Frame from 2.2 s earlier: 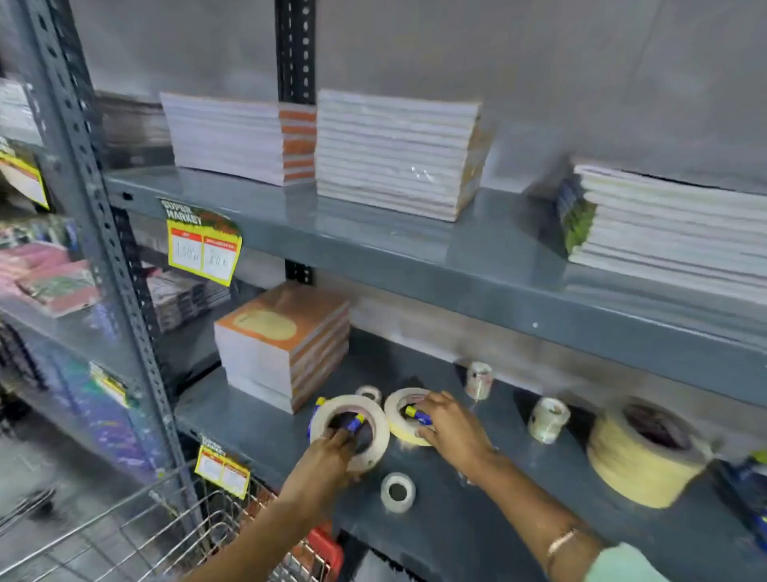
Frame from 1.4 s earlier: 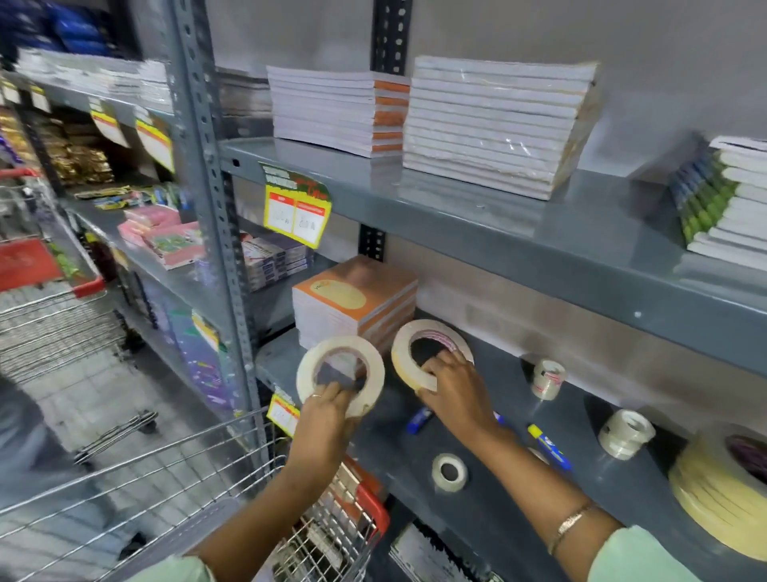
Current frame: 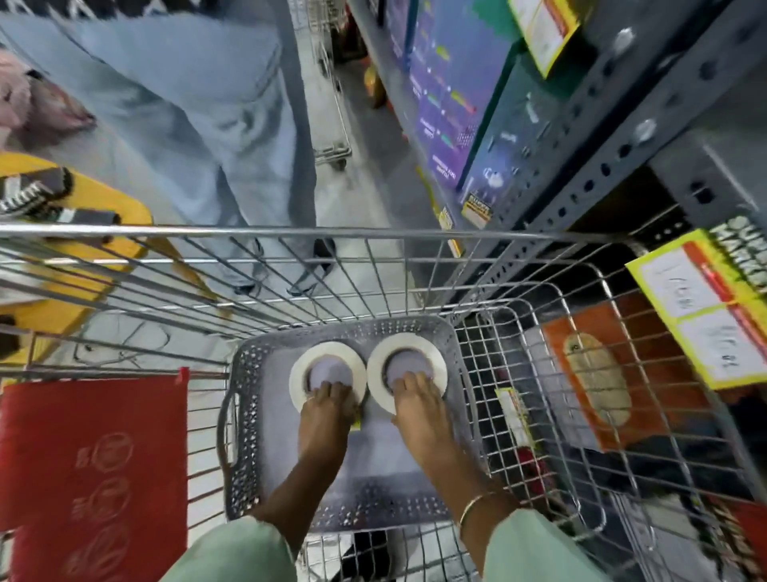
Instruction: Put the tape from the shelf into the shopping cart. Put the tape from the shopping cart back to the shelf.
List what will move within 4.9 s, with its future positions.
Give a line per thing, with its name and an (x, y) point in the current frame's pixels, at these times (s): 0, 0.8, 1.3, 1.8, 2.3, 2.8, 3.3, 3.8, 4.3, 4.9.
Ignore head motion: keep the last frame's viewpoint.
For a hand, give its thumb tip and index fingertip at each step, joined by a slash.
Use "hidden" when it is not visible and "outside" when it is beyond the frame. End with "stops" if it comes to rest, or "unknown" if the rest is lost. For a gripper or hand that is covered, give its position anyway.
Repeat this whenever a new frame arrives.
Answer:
small white tape roll: outside outside outside outside outside outside outside outside (373, 436) hidden
small clear tape roll: hidden hidden outside outside outside outside outside outside (431, 439) hidden

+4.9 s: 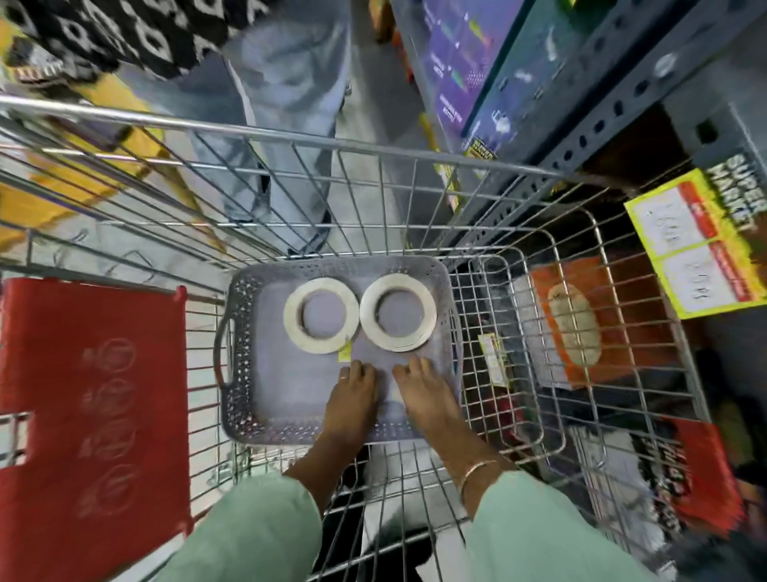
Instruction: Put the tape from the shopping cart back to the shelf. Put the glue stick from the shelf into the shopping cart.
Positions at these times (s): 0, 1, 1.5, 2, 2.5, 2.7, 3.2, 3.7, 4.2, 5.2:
blue glue stick with yellow cap: hidden outside outside (406, 302) (258, 373) (266, 383) (253, 412) stops
blue glue stick with yellow cap: outside outside outside (522, 357) (282, 388) (287, 396) hidden hidden hidden hidden
blue glue stick with yellow cap: outside outside outside outside outside outside outside outside outside (450, 298)
blue glue stick with yellow cap: outside outside outside outside outside outside outside outside outside (558, 267)
left hand: (372, 413)/(370, 388) outside outside (392, 333)/(387, 358) (264, 363)/(253, 378) (273, 378)/(264, 391) (259, 375)/(257, 381) outside outside (416, 273)/(404, 301)
right hand: (410, 391)/(400, 366) outside outside (459, 328)/(481, 354) (292, 373)/(303, 372) (292, 382)/(300, 379) (322, 362)/(318, 359) outside outside (491, 265)/(505, 295)

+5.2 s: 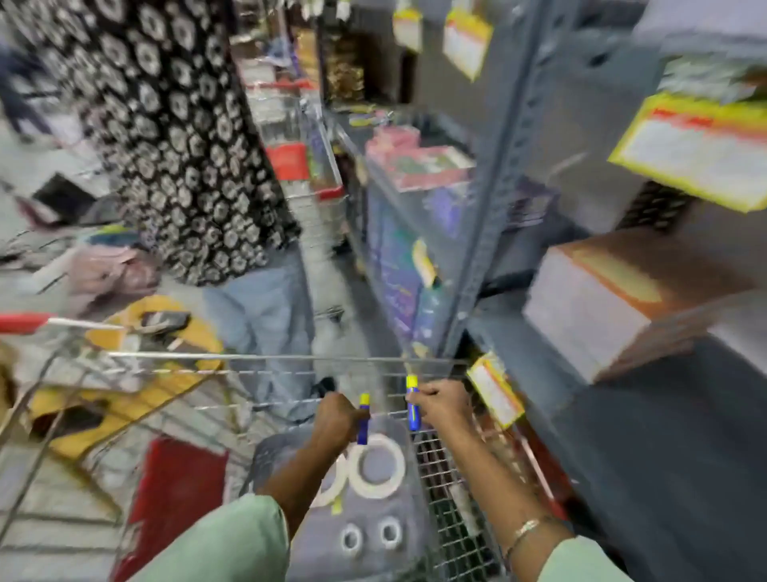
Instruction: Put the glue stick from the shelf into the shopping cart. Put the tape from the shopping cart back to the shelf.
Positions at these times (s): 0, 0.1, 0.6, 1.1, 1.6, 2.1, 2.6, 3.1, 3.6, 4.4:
large masking tape roll: (327, 479) (327, 479) (327, 479) (327, 479) (310, 479) (400, 401) outside outside outside outside
large masking tape roll: (376, 466) (376, 466) (376, 466) (376, 466) (372, 464) (495, 406) outside outside outside outside
blue glue stick with yellow cap: (363, 419) (310, 465) (276, 540) stops
blue glue stick with yellow cap: (412, 403) (354, 449) (291, 548) (287, 547) stops
left hand: (359, 417)/(350, 428) (312, 459)/(303, 462) (285, 542)/(275, 549) (308, 520)/(302, 499) (313, 502)/(316, 498) (400, 452)/(415, 425) outside outside outside outside
right hand: (395, 409)/(402, 423) (351, 449)/(355, 455) (306, 529)/(310, 530) (349, 494)/(348, 483) (381, 514)/(373, 501) (485, 457)/(482, 439) outside outside outside outside

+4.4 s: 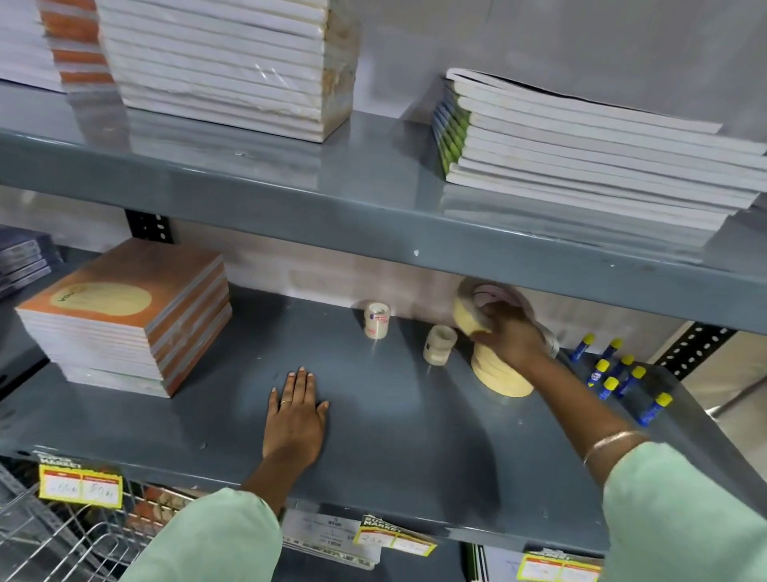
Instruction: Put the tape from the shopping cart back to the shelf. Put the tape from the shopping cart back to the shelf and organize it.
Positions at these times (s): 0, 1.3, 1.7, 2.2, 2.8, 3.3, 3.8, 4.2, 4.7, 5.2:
large masking tape roll: (494, 322) (520, 332) stops
large masking tape roll: (495, 306) (523, 319) stops
small white tape roll: outside outside outside outside outside (217, 426) (360, 416) stops
small clear tape roll: outside outside outside outside outside (252, 374) (417, 406) (410, 395) (374, 303) (372, 306)
small clear tape roll: hidden hidden hidden hidden hidden hidden (414, 415) (409, 403) (374, 313) (372, 314)
left hand: (323, 394)/(307, 367) (257, 401)/(240, 377) outside outside outside (213, 445)/(209, 407) (371, 423)/(355, 382) (328, 402)/(310, 374) (323, 401)/(308, 371) (324, 398)/(308, 371)
right hand: (478, 333)/(487, 304) (315, 315)/(312, 301) outside outside outside (246, 391)/(252, 353) (411, 424)/(416, 374) (414, 404)/(407, 383) (379, 324)/(374, 304) (376, 319)/(366, 299)

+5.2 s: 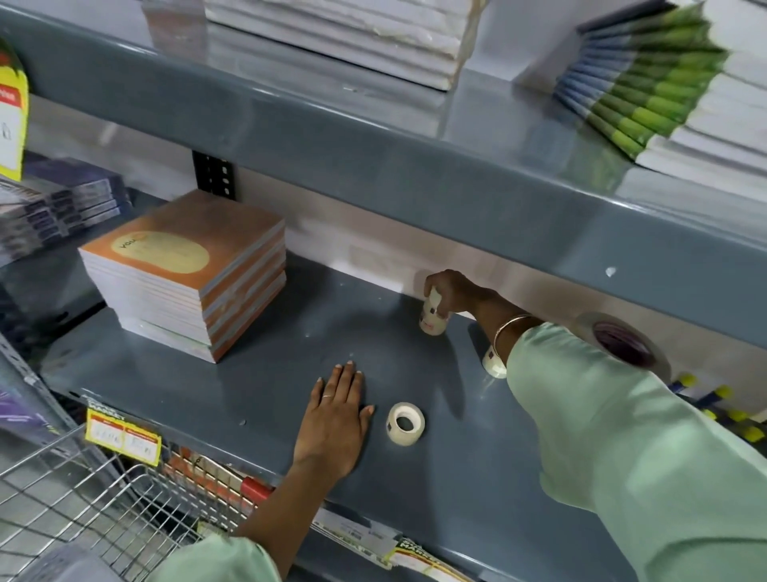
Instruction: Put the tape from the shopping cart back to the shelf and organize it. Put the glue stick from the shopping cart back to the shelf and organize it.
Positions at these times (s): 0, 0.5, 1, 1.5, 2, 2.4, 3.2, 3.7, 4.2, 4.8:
small white tape roll: (405, 422) (405, 422) (412, 418) (517, 333) (510, 339) (508, 338) hidden hidden hidden hidden
small white tape roll: (403, 433) (403, 433) (409, 427) (510, 344) (504, 348) (503, 348) hidden hidden hidden hidden
left hand: (373, 395)/(358, 361) (372, 398)/(358, 360) (370, 405)/(359, 362) (373, 397)/(358, 362) (371, 397)/(358, 361) (373, 397)/(359, 361) outside/(12, 570) outside outside outside
right hand: (438, 315)/(429, 291) (415, 309)/(422, 260) (419, 424)/(407, 396) (514, 347)/(509, 328) (510, 358)/(499, 331) (505, 363)/(495, 327) (11, 457)/(1, 460) outside outside outside

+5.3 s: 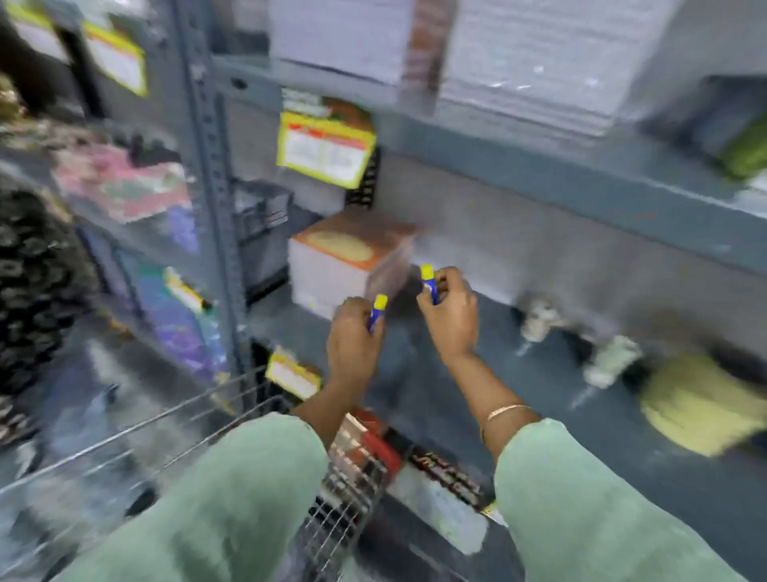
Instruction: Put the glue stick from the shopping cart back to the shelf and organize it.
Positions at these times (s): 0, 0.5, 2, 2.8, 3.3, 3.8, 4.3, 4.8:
blue glue stick with yellow cap: outside outside outside outside outside outside (144, 533) (461, 317)
blue glue stick with yellow cap: outside outside outside outside outside outside (184, 499) (526, 306)
blue glue stick with yellow cap: (376, 312) (737, 445) outside hidden hidden hidden hidden hidden
blue glue stick with yellow cap: (430, 284) outside outside stops
left hand: (377, 320)/(372, 317) (710, 456)/(716, 464) (652, 413)/(650, 408) outside outside outside (155, 532)/(149, 535) (465, 329)/(456, 328)
right hand: (426, 293)/(433, 281) outside outside outside outside outside (202, 502)/(205, 492) (517, 315)/(522, 305)

